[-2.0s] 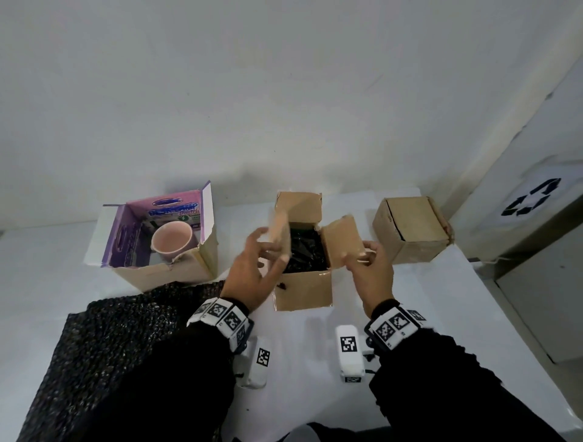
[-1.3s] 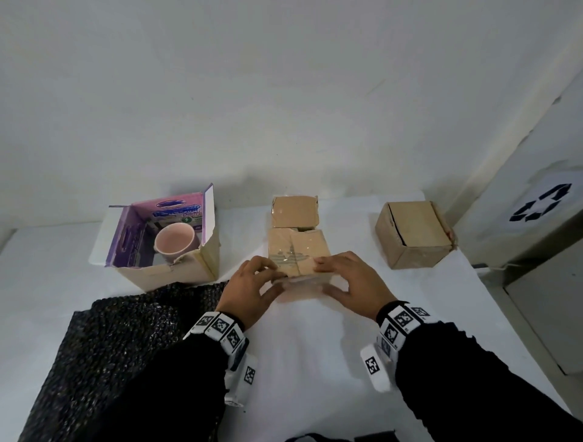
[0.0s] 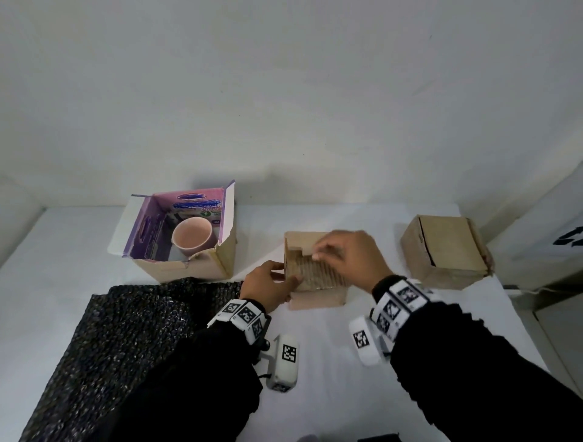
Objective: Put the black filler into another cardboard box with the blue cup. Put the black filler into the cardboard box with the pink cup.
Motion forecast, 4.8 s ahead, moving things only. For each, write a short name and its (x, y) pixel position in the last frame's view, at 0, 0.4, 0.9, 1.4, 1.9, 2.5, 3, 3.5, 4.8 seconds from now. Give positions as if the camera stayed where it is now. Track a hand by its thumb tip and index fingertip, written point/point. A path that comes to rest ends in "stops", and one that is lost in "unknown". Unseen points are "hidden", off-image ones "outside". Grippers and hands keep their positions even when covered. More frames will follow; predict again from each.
small brown cardboard box with torn flaps: (315, 269) (317, 267) (324, 267) (343, 242) (349, 242) stops
black bubble wrap sheet: (141, 339) (141, 339) (141, 339) (141, 339) (141, 339) (109, 380) (116, 369) (129, 346) (130, 197)
left hand: (301, 276)/(288, 268) (296, 276)/(289, 275) (295, 279)/(293, 278) (307, 257)/(305, 253) (202, 304)/(200, 301) (117, 402)/(121, 373) (128, 378)/(125, 331) (119, 357)/(137, 342) (147, 213)/(134, 178)
right hand: (314, 255)/(313, 253) (322, 302)/(322, 287) (342, 304)/(323, 290) (356, 264)/(344, 254) (265, 288)/(259, 287) (154, 384)/(164, 369) (215, 313)/(198, 302) (199, 315)/(206, 308) (160, 197)/(154, 192)

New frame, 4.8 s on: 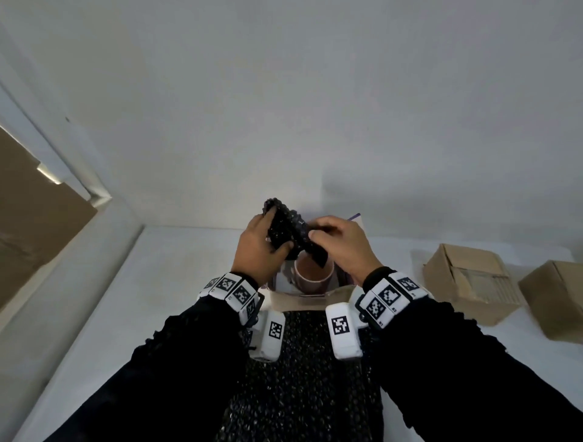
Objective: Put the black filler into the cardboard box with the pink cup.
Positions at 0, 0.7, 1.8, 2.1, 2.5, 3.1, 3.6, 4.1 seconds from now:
black bubble wrap sheet: (293, 231) (292, 232) (290, 249) (290, 251) (285, 253) stops
black bubble wrap sheet: (305, 369) (305, 369) (305, 369) (305, 369) (305, 369) (285, 348) (288, 346) (301, 299)
left hand: (289, 245)/(277, 209) (283, 240)/(287, 219) (286, 253)/(274, 260) (286, 259)/(278, 261) (274, 347)/(267, 345) (267, 419)/(255, 369) (254, 355)/(264, 335) (266, 324)/(273, 307)
right hand: (312, 232)/(305, 226) (307, 238)/(304, 228) (305, 242)/(304, 240) (303, 246)/(303, 242) (293, 324)/(291, 321) (308, 379)/(305, 372) (290, 369)/(288, 340) (319, 320)/(318, 307)

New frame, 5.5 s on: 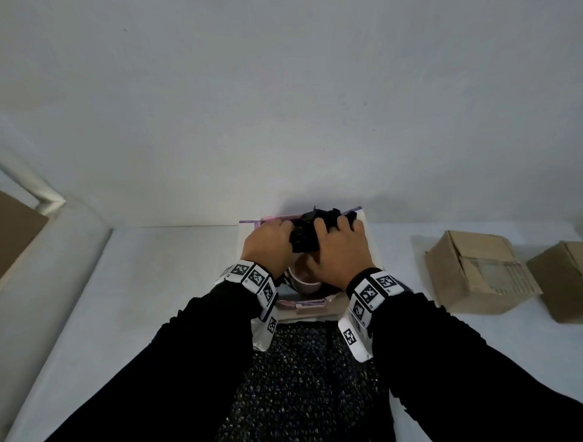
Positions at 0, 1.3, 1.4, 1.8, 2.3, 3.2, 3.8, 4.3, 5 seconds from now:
black bubble wrap sheet: (314, 228) (306, 236) (306, 237) (313, 243) stops
black bubble wrap sheet: (305, 383) (305, 383) (305, 383) (305, 383) (293, 382) (313, 301) (321, 308) (319, 303) (324, 245)
left hand: (286, 239)/(289, 229) (292, 251)/(295, 245) (292, 254)/(296, 246) (286, 316)/(289, 312) outside/(263, 399) (268, 380)/(258, 363) (302, 384)/(293, 315) (249, 334)/(250, 324) (254, 324)/(277, 288)
right hand: (310, 257)/(322, 233) (324, 242)/(320, 235) (324, 242)/(321, 236) (308, 326)/(301, 320) (308, 411)/(308, 392) (385, 316)/(369, 300) (335, 349)/(317, 347) (384, 326)/(371, 313) (395, 281)/(374, 236)

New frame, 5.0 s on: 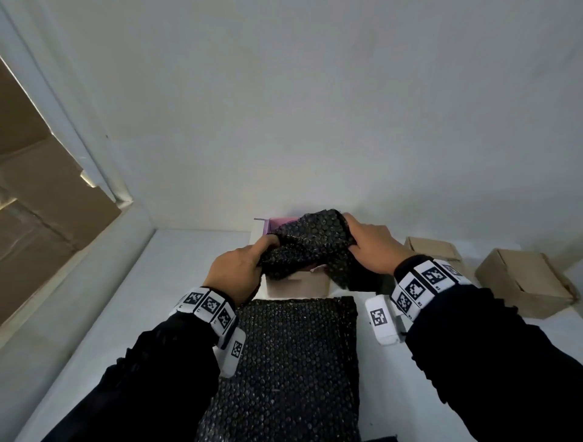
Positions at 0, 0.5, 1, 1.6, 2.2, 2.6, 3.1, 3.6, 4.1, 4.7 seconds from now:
black bubble wrap sheet: (314, 242) (306, 205) (308, 255) (321, 260) (321, 256) (319, 255) (322, 249) (317, 255) (314, 260) (313, 268)
left hand: (259, 263)/(275, 240) (290, 227)/(290, 207) (298, 260)/(290, 269) (298, 267)/(294, 270) (295, 265)/(293, 252) (296, 270)/(305, 262) (299, 269)/(307, 259) (295, 275)/(306, 272) (299, 268)/(295, 269) (299, 269)/(290, 274)
right hand: (348, 241)/(337, 215) (340, 196)/(334, 187) (315, 256)/(313, 258) (314, 259)/(304, 267) (322, 243)/(328, 230) (326, 233)/(321, 237) (313, 234)/(319, 221) (316, 233)/(309, 230) (317, 241)/(314, 240) (317, 253)/(328, 257)

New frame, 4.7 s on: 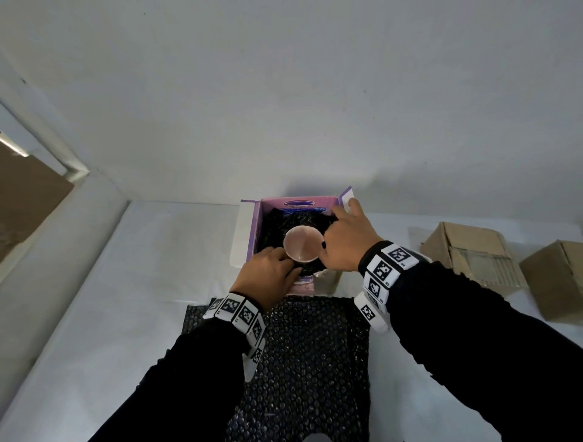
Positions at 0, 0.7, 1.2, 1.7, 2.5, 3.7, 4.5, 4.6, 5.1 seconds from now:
black bubble wrap sheet: (317, 263) (315, 266) (304, 269) (306, 269) (329, 257) stops
black bubble wrap sheet: (303, 365) (303, 365) (303, 365) (303, 365) (303, 365) (248, 425) (298, 336) (300, 333) (311, 334)
left hand: (299, 271)/(289, 273) (283, 273)/(283, 271) (287, 259)/(280, 257) (291, 266)/(283, 264) (314, 301)/(298, 280) (245, 328)/(243, 319) (240, 317)/(253, 299) (242, 314)/(249, 304) (274, 303)/(273, 290)
right hand: (323, 249)/(337, 252) (333, 250)/(335, 249) (301, 256)/(309, 259) (314, 253)/(327, 256) (322, 280)/(320, 267) (258, 382)/(272, 344) (328, 330)/(313, 296) (337, 316)/(328, 302) (348, 302)/(333, 275)

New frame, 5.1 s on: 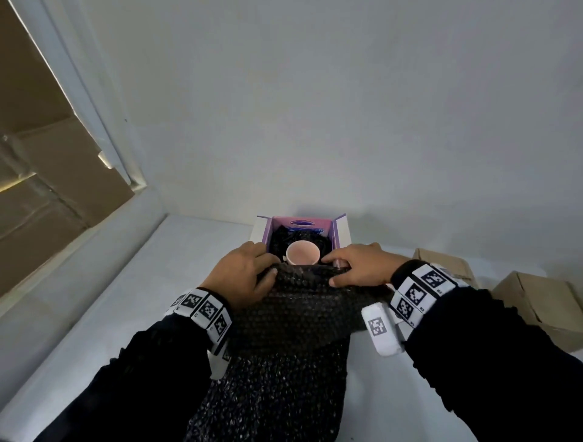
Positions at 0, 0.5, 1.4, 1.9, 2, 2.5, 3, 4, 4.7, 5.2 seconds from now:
black bubble wrap sheet: (301, 305) (304, 252) (275, 238) (277, 241) (277, 243) (278, 249) (278, 251) (285, 257) (276, 257) (276, 257)
left hand: (275, 271)/(276, 267) (265, 251)/(279, 241) (279, 270)/(280, 268) (286, 279)/(275, 277) (284, 285)/(273, 277) (276, 285)/(276, 271) (280, 286)/(278, 282) (282, 255)/(274, 256) (272, 290)/(270, 289) (277, 310)/(289, 290)
right hand: (330, 281)/(321, 264) (323, 225)/(319, 223) (279, 245)/(272, 247) (289, 242)/(278, 230) (290, 253)/(277, 238) (287, 255)/(278, 241) (294, 270)/(286, 269) (300, 280)/(305, 277) (305, 279)/(323, 283) (320, 315)/(329, 297)

